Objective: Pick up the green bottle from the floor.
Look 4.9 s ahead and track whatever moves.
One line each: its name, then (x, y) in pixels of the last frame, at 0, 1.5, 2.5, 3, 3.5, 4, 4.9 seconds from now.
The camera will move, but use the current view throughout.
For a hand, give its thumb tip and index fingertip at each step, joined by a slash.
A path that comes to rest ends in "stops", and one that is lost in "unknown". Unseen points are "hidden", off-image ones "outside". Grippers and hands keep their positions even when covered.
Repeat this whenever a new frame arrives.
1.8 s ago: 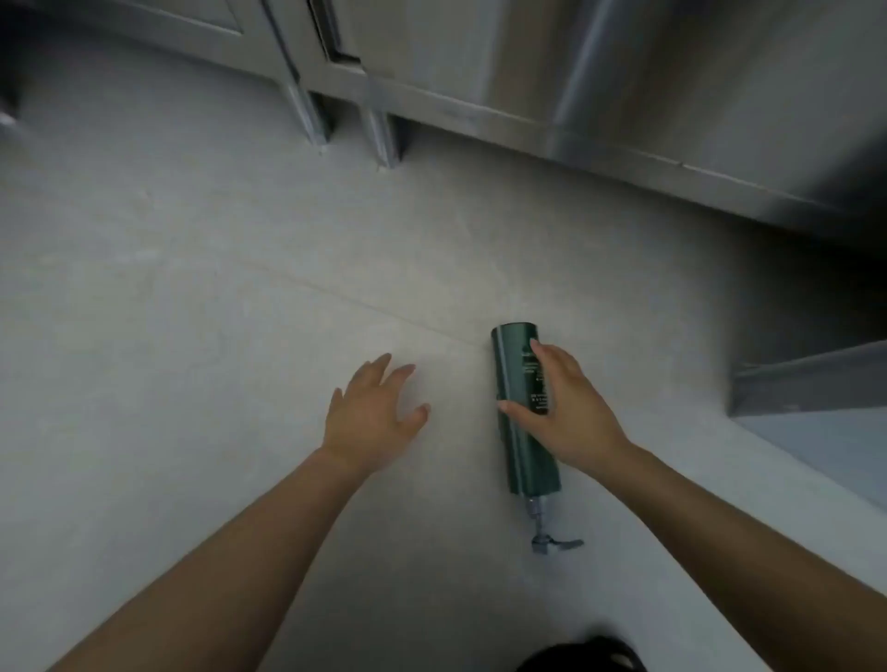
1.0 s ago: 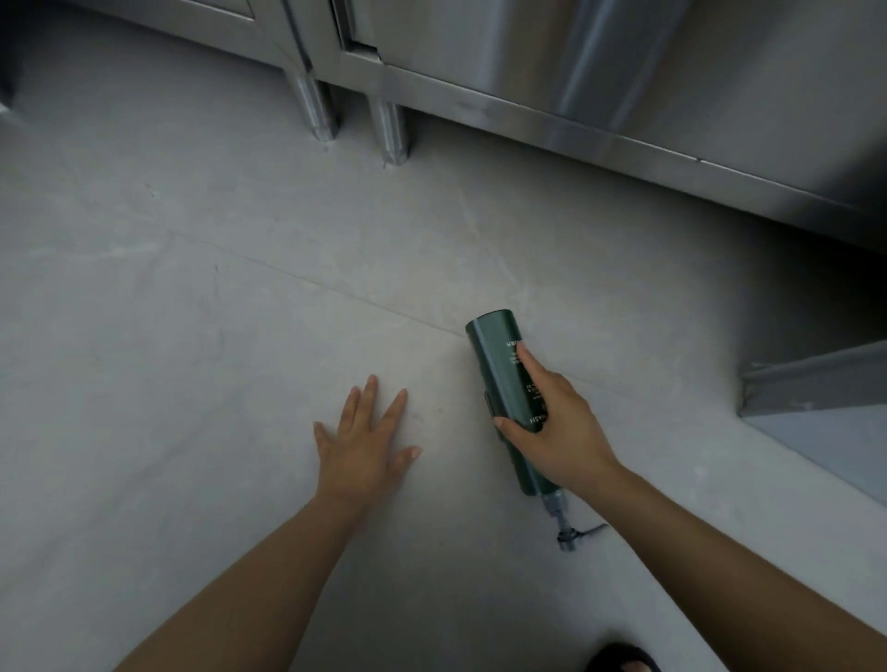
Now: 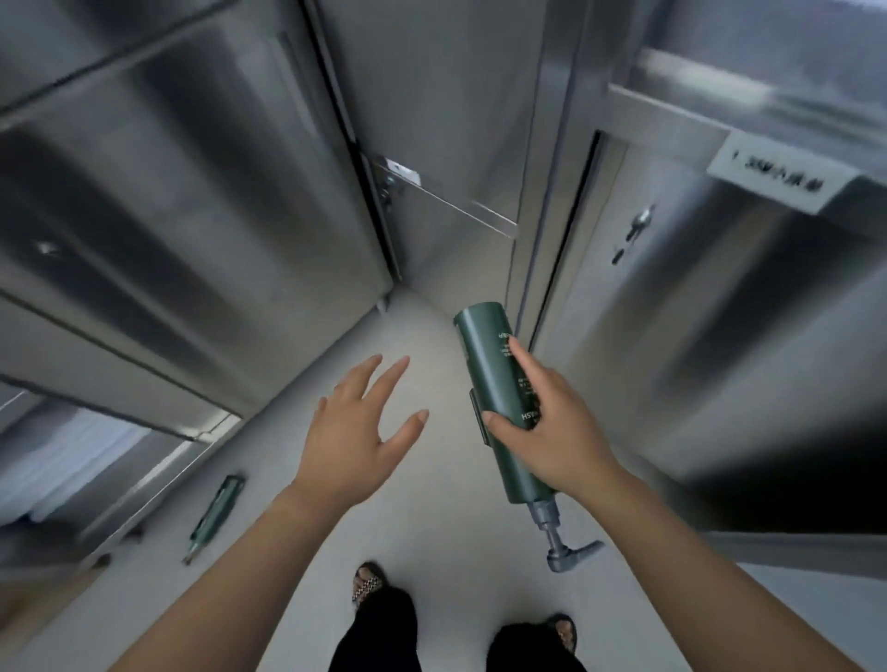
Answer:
green pump bottle: (504, 403) outside (244, 473) (247, 472) (247, 495) (250, 490) (47, 542)
green pump bottle: (218, 511) (218, 511) (218, 511) (218, 511) (223, 544) (223, 545) (21, 625)
left hand: (424, 409)/(405, 357) outside (223, 502)/(203, 499) (233, 520)/(211, 513) (223, 532)/(195, 556) (232, 535)/(200, 538) (30, 606)/outside
right hand: (484, 417)/(512, 333) outside (247, 483)/(225, 464) (250, 480)/(227, 463) (250, 503)/(226, 488) (252, 498)/(230, 483) (54, 554)/(18, 535)

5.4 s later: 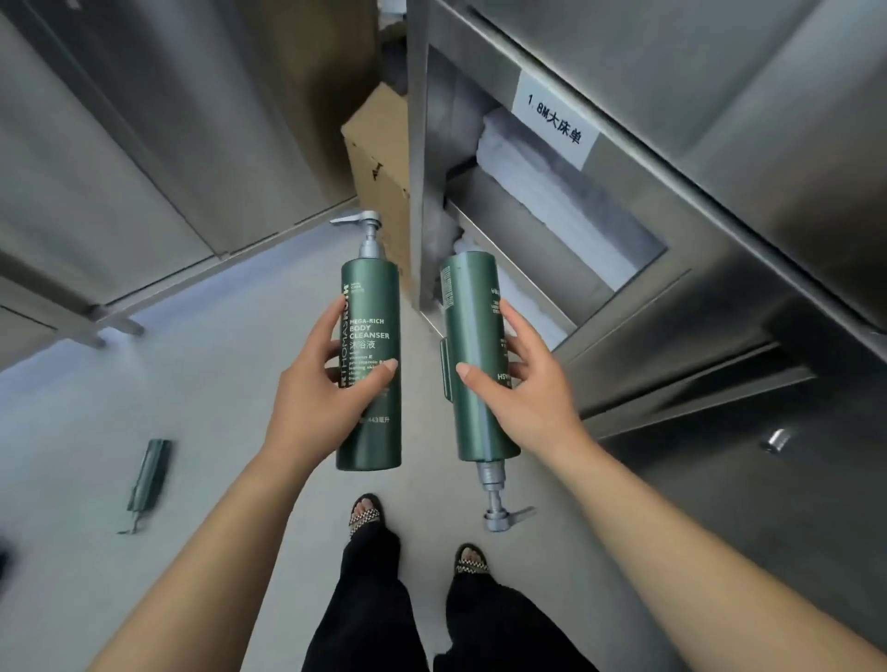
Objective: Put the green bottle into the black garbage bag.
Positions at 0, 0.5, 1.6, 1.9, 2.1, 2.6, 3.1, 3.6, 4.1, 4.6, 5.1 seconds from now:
green pump bottle: (480, 356) (319, 440) outside outside outside outside outside outside outside outside outside
green pump bottle: (370, 364) (151, 590) hidden outside outside outside outside outside outside outside outside
left hand: (393, 367)/(352, 293) (179, 589)/(30, 532) unknown
right hand: (460, 370)/(495, 302) (263, 531)/(273, 405) outside outside outside outside outside outside outside outside outside

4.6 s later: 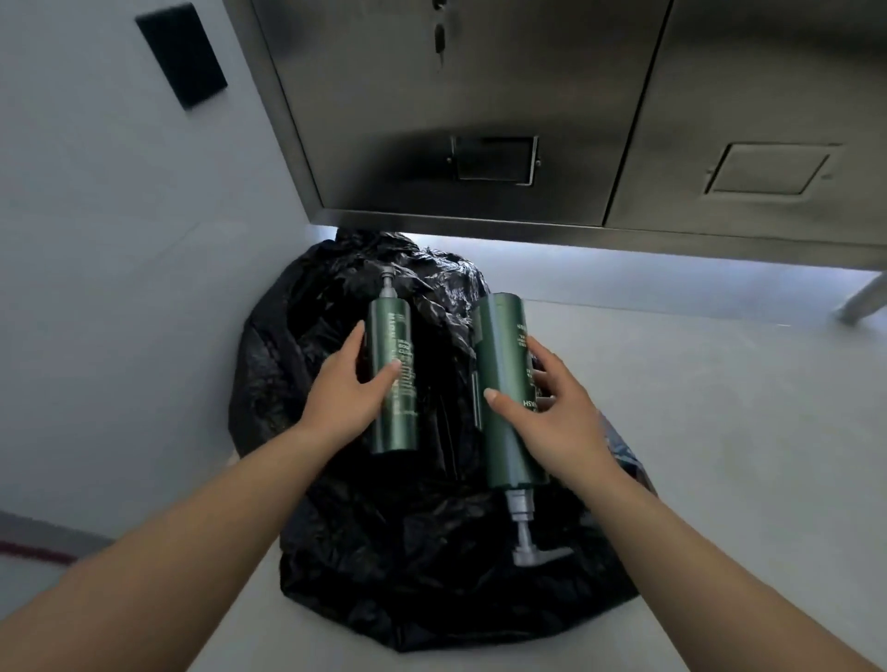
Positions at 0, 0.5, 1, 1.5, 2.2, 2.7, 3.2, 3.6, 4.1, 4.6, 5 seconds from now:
green pump bottle: (507, 391) (530, 426) (515, 437) (352, 410) stops
green pump bottle: (392, 376) (407, 433) stops
green pump bottle: outside outside outside outside outside outside outside outside (622, 337) (481, 374) (378, 400)
left hand: (399, 362)/(363, 316) (393, 490)/(397, 459) (329, 564)/(343, 526) (310, 493)/(320, 457) (776, 553)/(772, 507) (783, 641)/(775, 569) (789, 644)/(775, 569) (758, 550)/(754, 491) (531, 381)/(517, 329) (377, 435)/(365, 389) (302, 457)/(290, 413)
right hand: (489, 390)/(523, 329) (500, 433)/(535, 373) (472, 446)/(505, 380) (422, 386)/(440, 346) (864, 567)/(878, 518) outside outside outside (645, 383)/(652, 293) (463, 405)/(495, 337) (403, 386)/(425, 333)

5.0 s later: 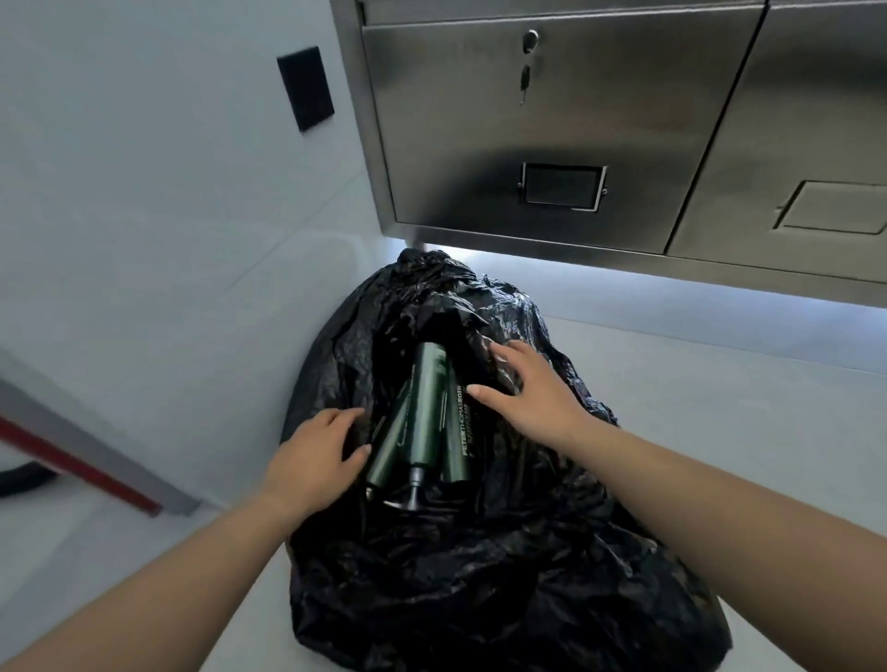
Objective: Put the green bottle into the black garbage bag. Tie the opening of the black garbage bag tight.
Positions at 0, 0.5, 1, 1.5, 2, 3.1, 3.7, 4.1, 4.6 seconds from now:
black garbage bag: (478, 492) (478, 492) (483, 460) (515, 437) (493, 443) (471, 452) (480, 435) (483, 436) (472, 445)
left hand: (370, 442)/(361, 402) (445, 457)/(438, 417) (475, 425)/(469, 386) (602, 370)/(594, 332) (643, 381)/(638, 368) (523, 403)/(531, 384) (524, 369)/(527, 362) (517, 372)/(531, 365) (498, 404)/(511, 394)
right hand: (469, 386)/(489, 341) (564, 441)/(592, 414) (615, 405)/(630, 380) (799, 404)/(801, 390) (661, 416)/(660, 389) (506, 455)/(515, 368) (569, 395)/(565, 380) (570, 386)/(559, 354) (543, 389)/(533, 386)

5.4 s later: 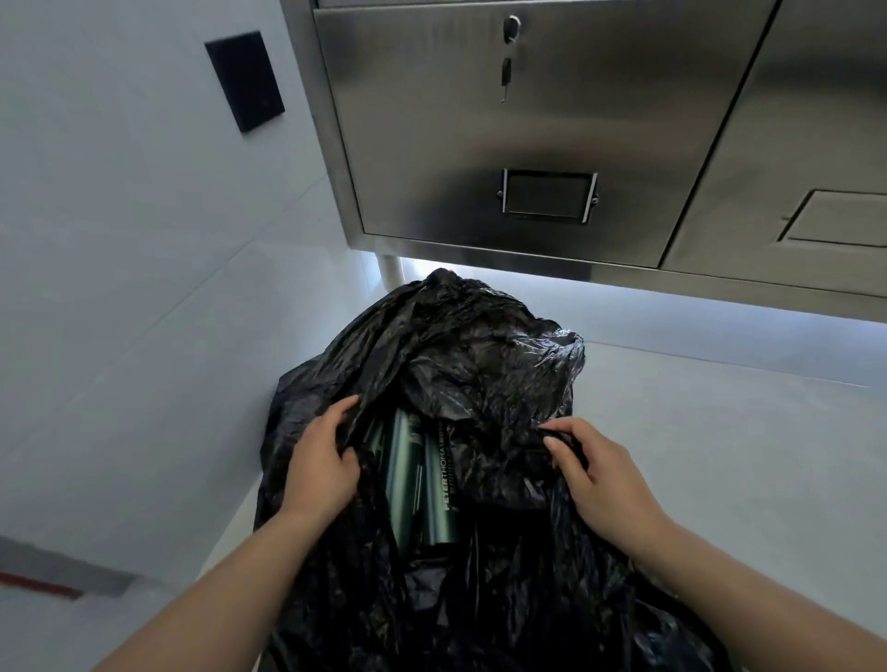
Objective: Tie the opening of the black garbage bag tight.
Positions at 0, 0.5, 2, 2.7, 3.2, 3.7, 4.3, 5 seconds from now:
black garbage bag: (450, 492) (586, 517) (534, 517) (651, 538) (622, 541) (537, 551) (553, 544) (592, 544)
left hand: (350, 450)/(360, 397) (472, 382)/(513, 338) (405, 435)/(437, 394) (586, 424)/(652, 404) (612, 413)/(606, 389) (433, 389)/(442, 402) (501, 365)/(521, 353) (606, 375)/(609, 318)
right hand: (544, 440)/(535, 433) (759, 376)/(744, 366) (606, 395)/(588, 371) (852, 406)/(833, 391) (710, 382)/(695, 364) (605, 367)/(596, 351) (554, 350)/(543, 325) (664, 304)/(663, 288)

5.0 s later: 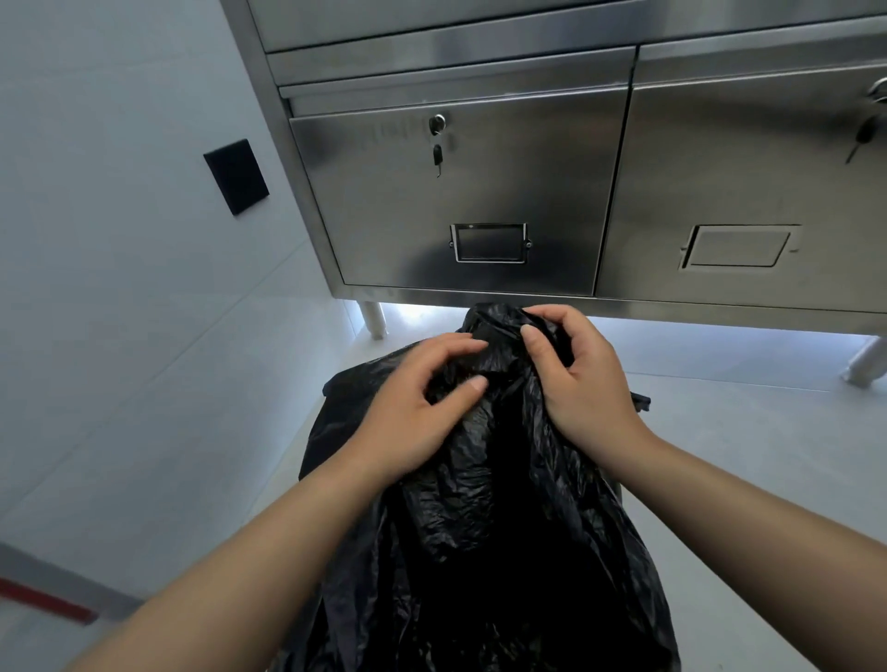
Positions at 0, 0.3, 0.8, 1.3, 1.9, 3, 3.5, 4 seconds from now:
black garbage bag: (478, 506) (488, 498) (512, 494) (497, 487) (478, 492) (479, 502) stops
left hand: (485, 379)/(487, 338) (500, 397)/(504, 379) (432, 335)/(443, 334) (508, 329)/(520, 328) (467, 365)/(480, 368) (519, 423)/(503, 391) (492, 407)/(496, 376) (473, 374)/(480, 360)
right hand: (523, 325)/(518, 314) (555, 317)/(550, 310) (605, 321)/(603, 314) (529, 309)/(524, 300) (520, 370)/(513, 362) (512, 363)/(517, 380) (497, 403)/(491, 363) (514, 406)/(490, 355)

